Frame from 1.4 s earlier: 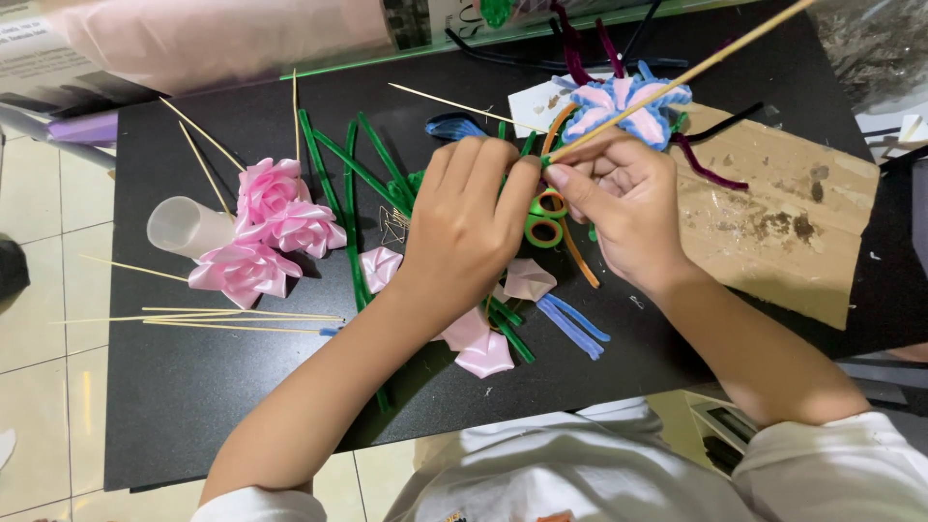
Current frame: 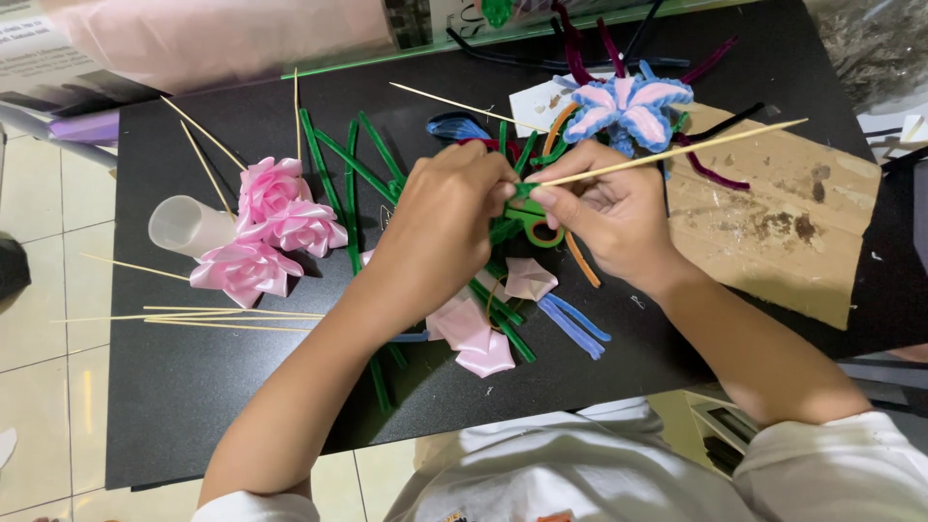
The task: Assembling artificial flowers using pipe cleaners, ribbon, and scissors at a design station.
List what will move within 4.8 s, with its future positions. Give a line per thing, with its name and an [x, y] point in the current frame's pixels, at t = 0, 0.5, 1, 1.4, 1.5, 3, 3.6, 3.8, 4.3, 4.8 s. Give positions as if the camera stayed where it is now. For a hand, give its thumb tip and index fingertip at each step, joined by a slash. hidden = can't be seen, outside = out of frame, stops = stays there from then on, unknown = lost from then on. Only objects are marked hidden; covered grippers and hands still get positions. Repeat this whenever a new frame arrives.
wooden skewer with green pipe cleaner wrap: [655, 157] [657, 152] [651, 158] [662, 139] [666, 144] [669, 137] [654, 134] [651, 145] [644, 162] [632, 172]
left hand: [494, 191]/[506, 197] [502, 154]/[502, 190] [501, 157]/[503, 188] [521, 160]/[518, 176] [525, 161]/[522, 169] [518, 180]/[526, 185] [500, 166]/[507, 163] [503, 147]/[502, 171] [482, 148]/[494, 175] [474, 166]/[494, 182]
right hand: [536, 193]/[536, 183] [552, 183]/[553, 170] [548, 186]/[555, 174] [549, 186]/[558, 189] [549, 191]/[557, 194] [541, 194]/[538, 162] [539, 176]/[539, 166] [543, 174]/[546, 166] [537, 183]/[540, 180] [534, 187]/[534, 171]

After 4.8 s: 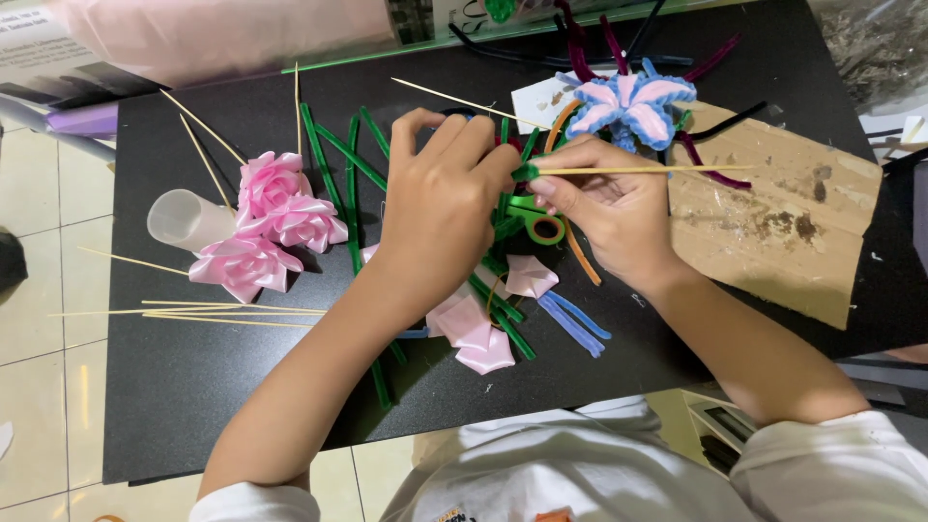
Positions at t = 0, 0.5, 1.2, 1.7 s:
wooden skewer with green pipe cleaner wrap: [635, 170] [650, 140] [647, 160] [626, 165]
left hand: [477, 162]/[497, 179] [495, 149]/[513, 157] [504, 141]/[506, 175] [473, 175]/[499, 171]

